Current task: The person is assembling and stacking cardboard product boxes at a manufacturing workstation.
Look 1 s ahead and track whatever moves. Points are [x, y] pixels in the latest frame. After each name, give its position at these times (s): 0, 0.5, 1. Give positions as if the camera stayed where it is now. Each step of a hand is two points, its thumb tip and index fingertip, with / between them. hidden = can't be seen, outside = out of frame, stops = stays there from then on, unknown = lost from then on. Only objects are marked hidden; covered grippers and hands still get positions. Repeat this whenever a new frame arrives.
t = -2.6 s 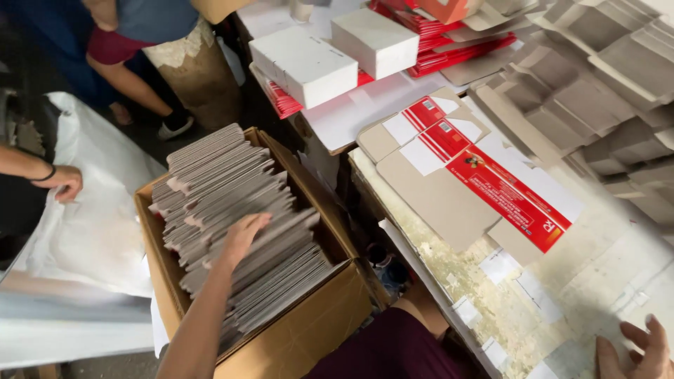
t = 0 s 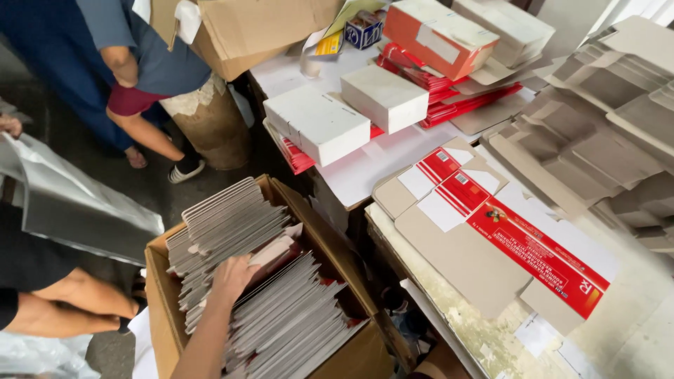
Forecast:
bunch of flat red-and-white carton blanks: [251, 270] [210, 221] [451, 159]
left hand: [257, 266]/[251, 255] [164, 239]/[139, 248] [371, 168]/[378, 157]

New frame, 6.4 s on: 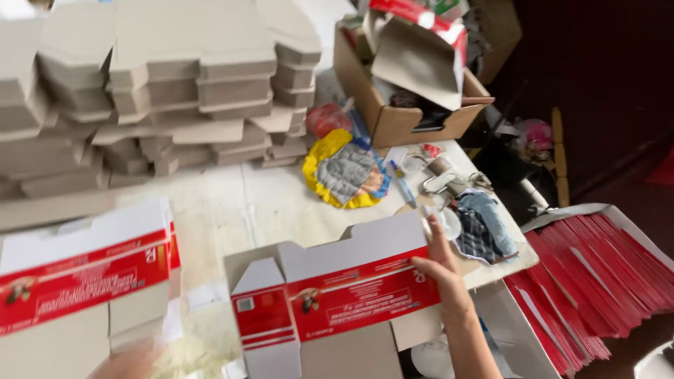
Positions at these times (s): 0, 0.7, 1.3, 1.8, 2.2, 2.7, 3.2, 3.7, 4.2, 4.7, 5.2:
red-and-white medicine carton: [337, 311] [361, 324] [314, 340] [301, 344] [323, 333] [323, 334] [321, 339] [321, 338] [303, 340] [302, 361] [327, 367]
left hand: [221, 331]/[207, 300] [269, 285]/[261, 267] [217, 304]/[235, 308] [229, 334]/[198, 289] [251, 328]/[238, 302] [287, 336]/[247, 295] [288, 344]/[245, 301] [293, 339]/[248, 327] [278, 285]/[280, 238] [299, 315]/[291, 317] [325, 319]/[317, 318]
right hand: [416, 263]/[430, 215] [448, 256]/[433, 218] [372, 254]/[383, 214] [367, 289]/[384, 222] [451, 228]/[432, 218] [398, 245]/[383, 239] [420, 253]/[396, 254] [281, 303]/[240, 292] [352, 274]/[372, 227] [330, 316]/[305, 257] [310, 295]/[285, 235]

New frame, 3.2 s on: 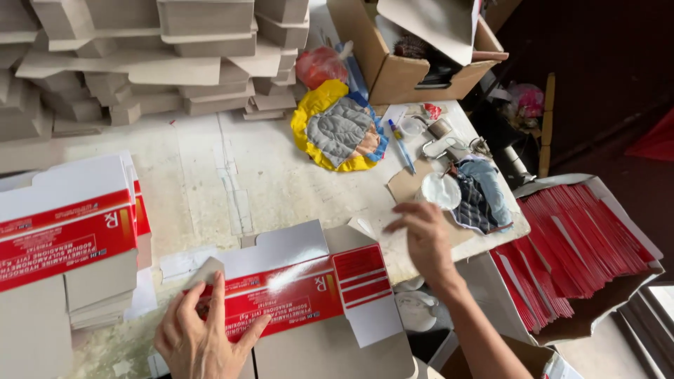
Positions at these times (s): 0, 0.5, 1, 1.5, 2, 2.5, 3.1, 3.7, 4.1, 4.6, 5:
red-and-white medicine carton: [300, 314] [299, 316] [277, 324] [278, 348] [309, 357] [275, 350] [272, 297] [272, 307] [268, 316] [266, 315] [249, 328]
red-and-white medicine carton: hidden hidden hidden hidden hidden hidden outside outside outside outside [334, 308]
left hand: [265, 321]/[216, 277] [271, 317]/[220, 306] [254, 263]/[257, 211] [280, 297]/[269, 298] [309, 301]/[300, 299] [235, 295]/[225, 315] [261, 246]/[254, 214] [259, 263]/[248, 227] [257, 265]/[245, 229] [260, 267]/[245, 233] [223, 267]/[214, 225]
right hand: [406, 226]/[381, 228] [258, 280]/[210, 270] [335, 249]/[359, 199] [314, 296]/[285, 232] [296, 282]/[264, 210] [322, 251]/[324, 206] [304, 210]/[296, 170] [118, 217]/[117, 156] [124, 207]/[108, 143] [169, 158]/[194, 61] [455, 214]/[461, 108]

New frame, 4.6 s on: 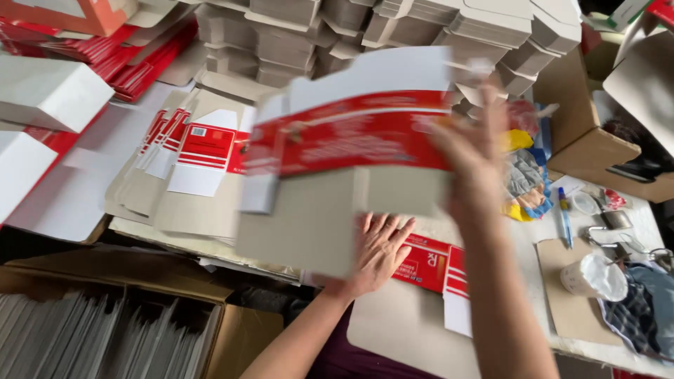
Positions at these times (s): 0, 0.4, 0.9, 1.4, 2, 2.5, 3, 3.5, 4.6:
red-and-white medicine carton: [405, 290] [398, 288] [365, 319] [365, 319] [365, 319] [365, 319] hidden hidden hidden
red-and-white medicine carton: [342, 158] [564, 280] [559, 306] [439, 303] [411, 291] [428, 287] [421, 282] [403, 292] [428, 292]
left hand: [406, 253]/[407, 221] [390, 235]/[393, 202] [427, 246]/[419, 215] [358, 220]/[382, 218] [348, 184]/[342, 160] [353, 201]/[362, 186] [359, 204]/[379, 199] [361, 236]/[352, 213] [389, 281]/[371, 223]
right hand: [442, 136]/[483, 82] outside outside [519, 278]/[560, 231] [461, 273]/[507, 232] [489, 261]/[518, 229] [490, 264]/[524, 237] [452, 273]/[503, 235] [461, 274]/[511, 237]

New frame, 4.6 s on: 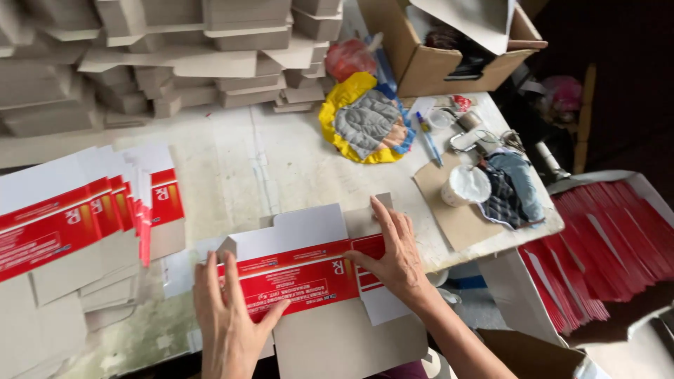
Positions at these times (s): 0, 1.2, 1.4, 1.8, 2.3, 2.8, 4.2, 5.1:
red-and-white medicine carton: [321, 295] [332, 298] [332, 299] [336, 296] [339, 299] [333, 296] [355, 316] [323, 299]
left hand: [283, 301]/[228, 255] [303, 303]/[253, 255] [301, 303]/[253, 256] [302, 303]/[253, 256] [303, 304]/[254, 258] [299, 301]/[255, 282] [362, 285]/[349, 289] [285, 253]/[282, 235]
right hand: [351, 255]/[380, 197] [485, 203]/[477, 186] [484, 199]/[467, 188] [430, 211]/[412, 205] [433, 220]/[409, 219] [284, 267]/[245, 250] [337, 260]/[302, 191] [363, 233]/[370, 192]

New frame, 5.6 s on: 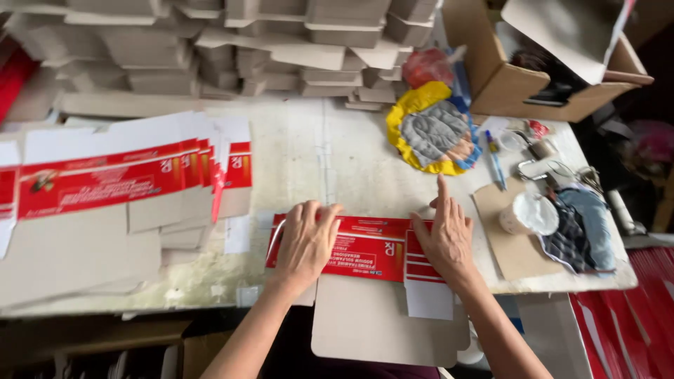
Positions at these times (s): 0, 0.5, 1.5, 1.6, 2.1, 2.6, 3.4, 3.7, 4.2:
red-and-white medicine carton: [369, 277] [344, 287] [419, 313] [419, 313] [419, 313] [419, 313] hidden hidden hidden
red-and-white medicine carton: hidden [57, 215] [323, 267] [338, 267] [447, 258] [401, 287] [347, 292] [355, 294] [369, 288]
left hand: [335, 219]/[331, 206] [321, 237]/[334, 218] [325, 235]/[323, 212] [326, 237]/[323, 212] [309, 229]/[299, 198] [285, 224]/[310, 212] [286, 253]/[262, 223] [287, 252]/[249, 207] [335, 270]/[300, 221]
right hand: [411, 217]/[437, 177] [344, 207]/[346, 156] [459, 238]/[467, 185] [435, 230]/[459, 176] [575, 225]/[637, 140] [494, 232]/[512, 167] [401, 247]/[434, 203] [402, 250]/[436, 200] [407, 246]/[443, 200]

